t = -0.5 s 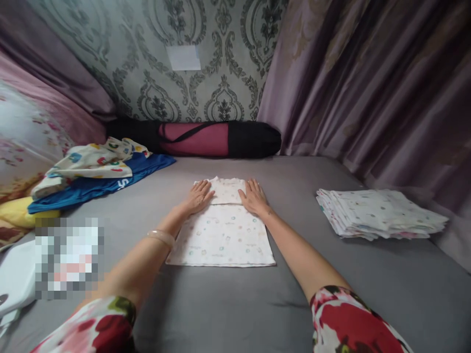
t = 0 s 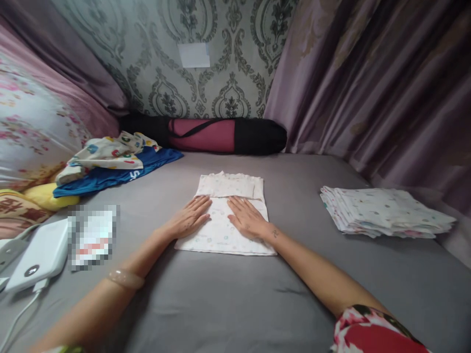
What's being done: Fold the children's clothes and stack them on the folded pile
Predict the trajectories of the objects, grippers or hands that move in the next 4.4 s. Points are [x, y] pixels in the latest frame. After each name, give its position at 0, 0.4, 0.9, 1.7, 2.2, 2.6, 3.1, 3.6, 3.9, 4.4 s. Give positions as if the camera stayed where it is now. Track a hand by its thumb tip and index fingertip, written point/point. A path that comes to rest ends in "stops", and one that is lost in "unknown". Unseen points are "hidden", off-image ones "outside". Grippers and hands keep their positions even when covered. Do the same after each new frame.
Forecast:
left hand: [209, 217]/[212, 203] [198, 225]/[202, 206] [176, 246]/[185, 228] [211, 199]/[207, 186] [214, 196]/[214, 190] [222, 185]/[219, 177] [224, 186]/[224, 177] [222, 186]/[222, 177] [215, 189]/[214, 179] [213, 239]/[218, 215]
right hand: [229, 218]/[228, 203] [248, 231]/[246, 212] [271, 281]/[256, 262] [248, 195]/[246, 195] [253, 196]/[249, 197] [224, 188]/[229, 178] [233, 186]/[238, 177] [239, 183]/[241, 176] [245, 189]/[247, 180] [246, 234]/[239, 215]

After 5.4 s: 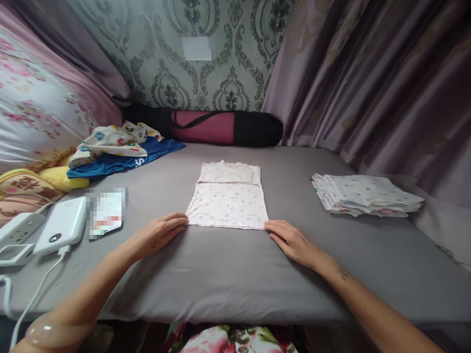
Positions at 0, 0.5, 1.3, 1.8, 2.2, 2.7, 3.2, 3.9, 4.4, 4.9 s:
white patterned child's shirt: [228, 196] [229, 195] [229, 195] [229, 194] [230, 181] [232, 175] stops
left hand: [183, 229]/[191, 224] [184, 225]/[190, 225] [187, 213]/[189, 213] [189, 212]/[191, 213] [197, 177]/[196, 179] [203, 162]/[204, 163] [205, 162]/[205, 162] [207, 163]/[205, 165] [207, 165]/[204, 167] [222, 166]/[221, 162]
right hand: [273, 236]/[261, 229] [274, 230]/[262, 230] [268, 226]/[263, 228] [274, 221]/[266, 223] [268, 183]/[265, 184] [264, 168]/[262, 163] [262, 165]/[259, 162] [260, 166]/[260, 165] [260, 167]/[262, 167] [243, 162]/[243, 159]

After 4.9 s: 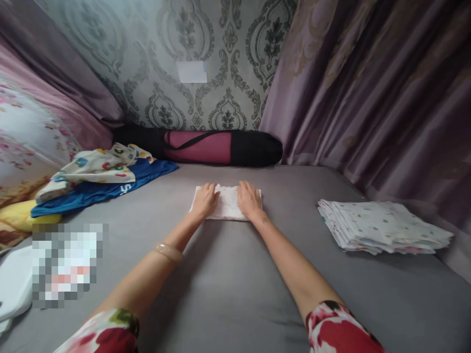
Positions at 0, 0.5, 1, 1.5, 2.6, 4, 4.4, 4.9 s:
left hand: [217, 192]/[216, 188] [225, 202]/[223, 193] [216, 195]/[217, 188] [213, 198]/[214, 192] [219, 200]/[215, 191] [201, 201]/[201, 194] [198, 199]/[200, 193] [189, 197]/[192, 190]
right hand: [240, 189]/[240, 184] [228, 200]/[229, 191] [223, 198]/[224, 188] [217, 200]/[218, 191] [232, 201]/[234, 190] [241, 199]/[246, 190] [229, 201]/[232, 191] [218, 201]/[222, 191]

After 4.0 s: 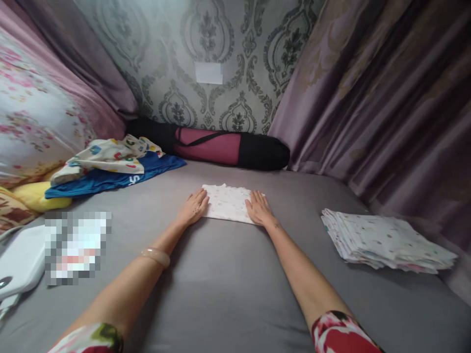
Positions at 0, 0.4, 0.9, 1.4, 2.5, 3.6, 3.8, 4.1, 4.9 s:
left hand: [207, 198]/[207, 191] [204, 196]/[206, 191] [195, 193]/[199, 187] [194, 193]/[198, 186] [209, 200]/[212, 193] [213, 206]/[212, 195] [213, 206]/[212, 194] [214, 205]/[213, 196] [219, 190]/[219, 185]
right hand: [247, 200]/[251, 192] [234, 201]/[237, 191] [223, 200]/[227, 190] [212, 197]/[217, 188] [214, 195]/[220, 187] [235, 196]/[243, 189] [246, 198]/[253, 190] [247, 202]/[255, 194] [249, 198]/[254, 191]

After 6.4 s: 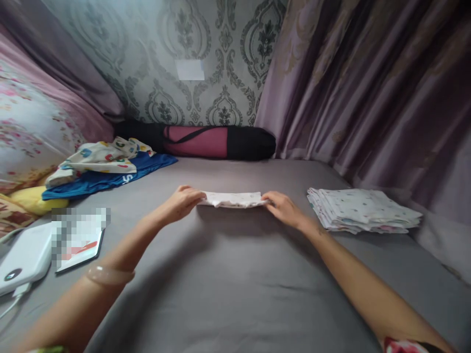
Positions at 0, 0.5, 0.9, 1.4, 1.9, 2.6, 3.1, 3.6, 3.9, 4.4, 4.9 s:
white patterned child's shirt: [232, 200] [230, 213] stops
left hand: [200, 198]/[206, 199] [196, 228]/[206, 228] [226, 208]/[228, 197] [227, 205]/[228, 196] [221, 205]/[218, 196] [221, 206]/[217, 196] [216, 204]/[211, 195] [204, 202]/[205, 195] [186, 193]/[191, 188] [181, 192]/[189, 189] [182, 192]/[191, 190]
right hand: [266, 203]/[261, 202] [272, 226]/[256, 224] [231, 208]/[230, 196] [230, 206]/[229, 195] [225, 210]/[224, 198] [236, 208]/[236, 196] [245, 204]/[247, 194] [252, 204]/[254, 195] [249, 203]/[250, 194] [221, 206]/[224, 195] [202, 205]/[206, 194]

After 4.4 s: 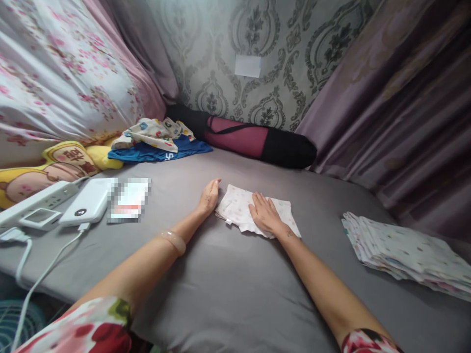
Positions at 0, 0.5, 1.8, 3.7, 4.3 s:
white patterned child's shirt: [255, 212] [255, 212] [255, 212] [256, 215] [384, 232]
left hand: [216, 182]/[222, 181] [217, 182]/[223, 182] [243, 206]/[241, 195] [245, 199]/[234, 198] [352, 198]/[353, 197]
right hand: [249, 205]/[252, 195] [231, 200]/[235, 190] [265, 210]/[268, 200] [291, 220]/[290, 222] [439, 244]/[431, 237]

